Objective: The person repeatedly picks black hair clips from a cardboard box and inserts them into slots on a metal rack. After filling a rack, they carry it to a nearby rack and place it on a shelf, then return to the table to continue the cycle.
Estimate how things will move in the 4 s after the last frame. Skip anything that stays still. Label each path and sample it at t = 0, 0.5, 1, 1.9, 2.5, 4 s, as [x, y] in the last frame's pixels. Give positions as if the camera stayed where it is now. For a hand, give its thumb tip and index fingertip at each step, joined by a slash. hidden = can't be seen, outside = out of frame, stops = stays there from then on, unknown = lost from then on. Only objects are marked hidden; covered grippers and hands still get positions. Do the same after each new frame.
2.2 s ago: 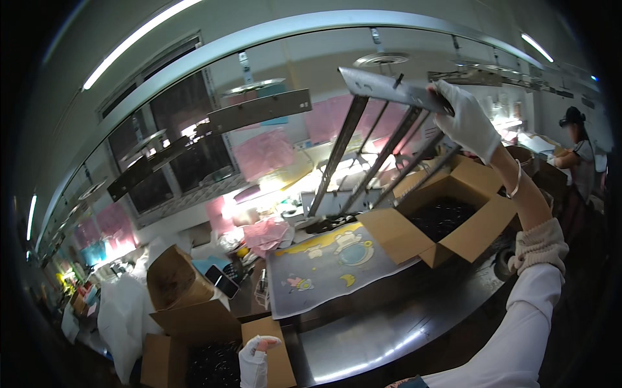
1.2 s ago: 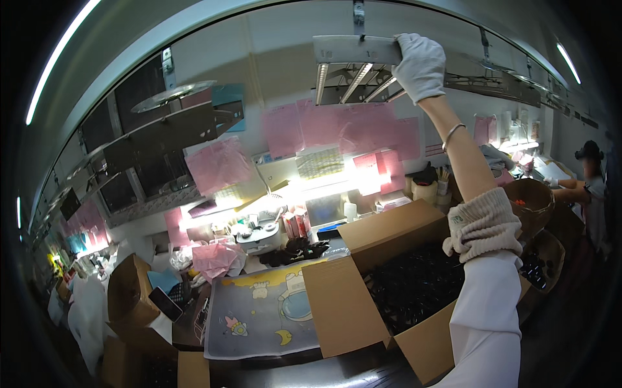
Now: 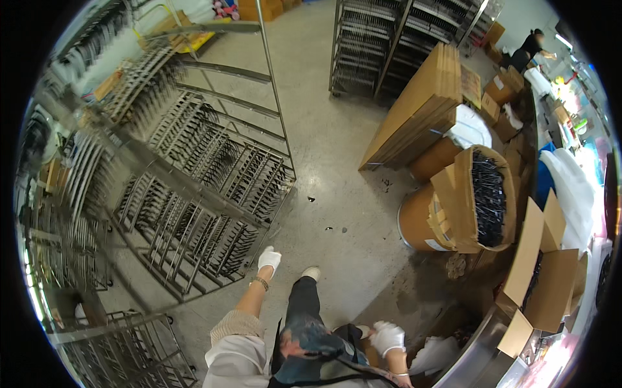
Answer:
metal clip rack: [259, 184] [259, 184] [340, 249] hidden outside outside
left hand: [279, 253]/[276, 251] [257, 187]/[248, 182] [337, 247]/[339, 249] outside [498, 387]/[498, 386] outside
right hand: [371, 333]/[375, 329] [356, 348]/[354, 351] [383, 332]/[382, 331] unknown

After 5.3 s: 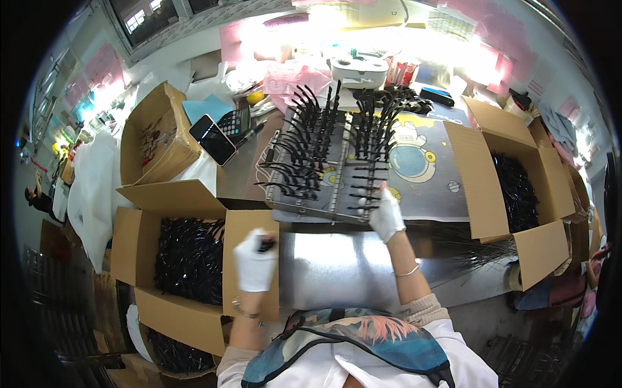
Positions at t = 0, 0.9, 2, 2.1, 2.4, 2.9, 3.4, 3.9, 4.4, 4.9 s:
metal clip rack: [335, 165] [351, 157] stops
bunch of black hair clips: hidden [313, 149] [320, 149] [345, 150] [300, 165] [222, 194] hidden hidden hidden hidden
bunch of black hair clips: hidden [350, 146] [395, 177] [426, 184] [446, 199] [517, 180] hidden hidden hidden hidden
bunch of black hair clips: hidden hidden hidden hidden hidden hidden [328, 106] [316, 106] [303, 103] [295, 105]
left hand: [272, 243]/[269, 238] [329, 142]/[317, 137] [331, 137]/[328, 144] [353, 143]/[348, 145] [364, 156]/[363, 155] [230, 186]/[226, 186] [192, 242]/[182, 230] [324, 114]/[311, 102] [317, 97]/[318, 111] [308, 98]/[313, 112]
right hand: [387, 182]/[370, 186] [336, 139]/[351, 133] [412, 145]/[400, 156] [420, 165]/[412, 177] [443, 182]/[433, 201] [512, 181]/[518, 178] [447, 197]/[458, 177] [325, 139]/[354, 124] [353, 96]/[349, 107] [347, 93]/[345, 99]

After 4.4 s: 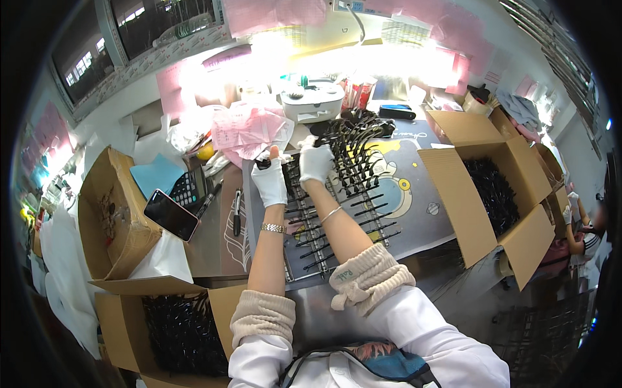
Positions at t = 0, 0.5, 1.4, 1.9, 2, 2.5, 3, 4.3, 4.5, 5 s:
bunch of black hair clips: [262, 163] [254, 168] [255, 175] [206, 335] hidden hidden hidden hidden hidden hidden
bunch of black hair clips: hidden hidden hidden hidden hidden [336, 133] [334, 143] [297, 148] [276, 146] [205, 337]
bunch of black hair clips: hidden hidden hidden hidden hidden [359, 126] [360, 155] [454, 266] hidden hidden
left hand: [274, 147]/[278, 162] [265, 151]/[273, 164] [217, 153]/[229, 164] [208, 330]/[192, 332] [211, 344]/[177, 325] [353, 132]/[327, 117] [348, 131]/[341, 142] [273, 109]/[282, 113] [243, 117]/[258, 113] [213, 322]/[205, 336]
right hand: [312, 136]/[309, 148] [307, 137]/[305, 143] [499, 178]/[517, 158] [385, 240]/[389, 222] [384, 213]/[398, 192] [346, 126]/[365, 113] [369, 144]/[364, 141] [435, 262]/[435, 268] [512, 208]/[517, 207] [432, 253]/[433, 241]

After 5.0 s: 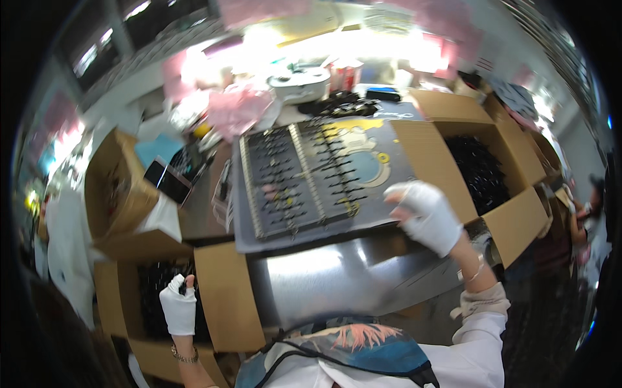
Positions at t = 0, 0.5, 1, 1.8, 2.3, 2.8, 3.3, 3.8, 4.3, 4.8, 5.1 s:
metal clip rack: [297, 179] [295, 170] [338, 229] [305, 335] outside outside outside [140, 374] [154, 351] [299, 304] outside
thin metal wires: hidden hidden hidden hidden [185, 382] outside outside [325, 315] [417, 225] hidden hidden
left hand: [191, 272]/[183, 286] [242, 317]/[237, 310] [374, 295]/[349, 270] outside outside outside outside outside outside [252, 321]/[236, 315] [69, 240]/[73, 203]
right hand: [398, 213]/[397, 201] [314, 219]/[316, 210] [380, 244]/[392, 218] [442, 314]/[412, 322] [193, 376]/[199, 376] outside [200, 385]/[201, 379] [343, 342]/[340, 344] [443, 217]/[434, 214] [416, 313]/[482, 326] unknown

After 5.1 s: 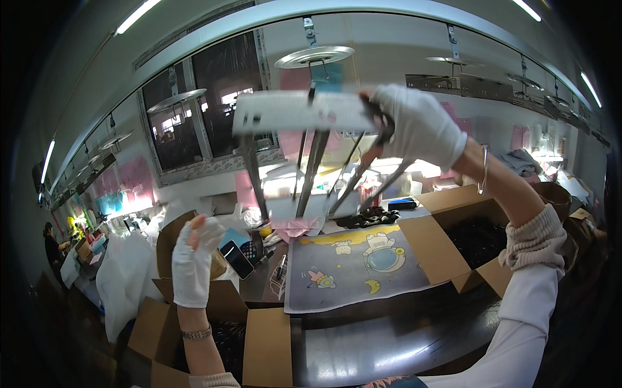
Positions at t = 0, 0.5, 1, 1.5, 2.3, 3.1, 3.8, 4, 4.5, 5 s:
metal clip rack: [316, 150] [315, 72] hidden hidden hidden hidden hidden hidden hidden hidden
metal clip rack: hidden hidden hidden hidden hidden hidden [318, 285] [326, 262] [318, 274] [318, 274]
left hand: [201, 241]/[209, 227] [182, 367]/[186, 363] outside unknown
right hand: [370, 163]/[363, 100] [341, 72]/[334, 40] unknown

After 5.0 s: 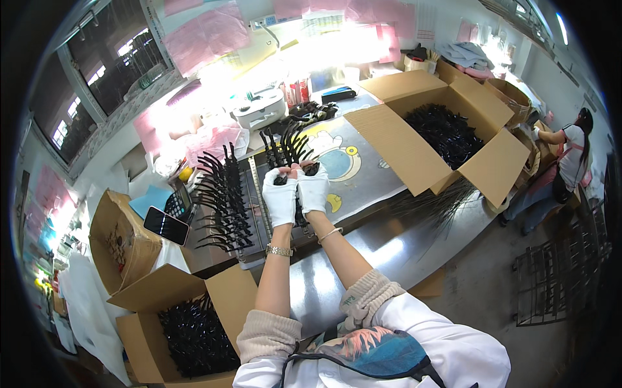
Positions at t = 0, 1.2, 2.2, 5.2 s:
bunch of black hair clips: [281, 178] [257, 188] hidden hidden
bunch of black hair clips: [311, 169] [366, 143] hidden hidden
left hand: [295, 171]/[285, 169] [268, 176]/[268, 181] [306, 186]/[307, 185] [299, 195]/[294, 201]
right hand: [297, 167]/[303, 165] [356, 143]/[360, 139] [303, 198]/[297, 204] [324, 249]/[324, 232]

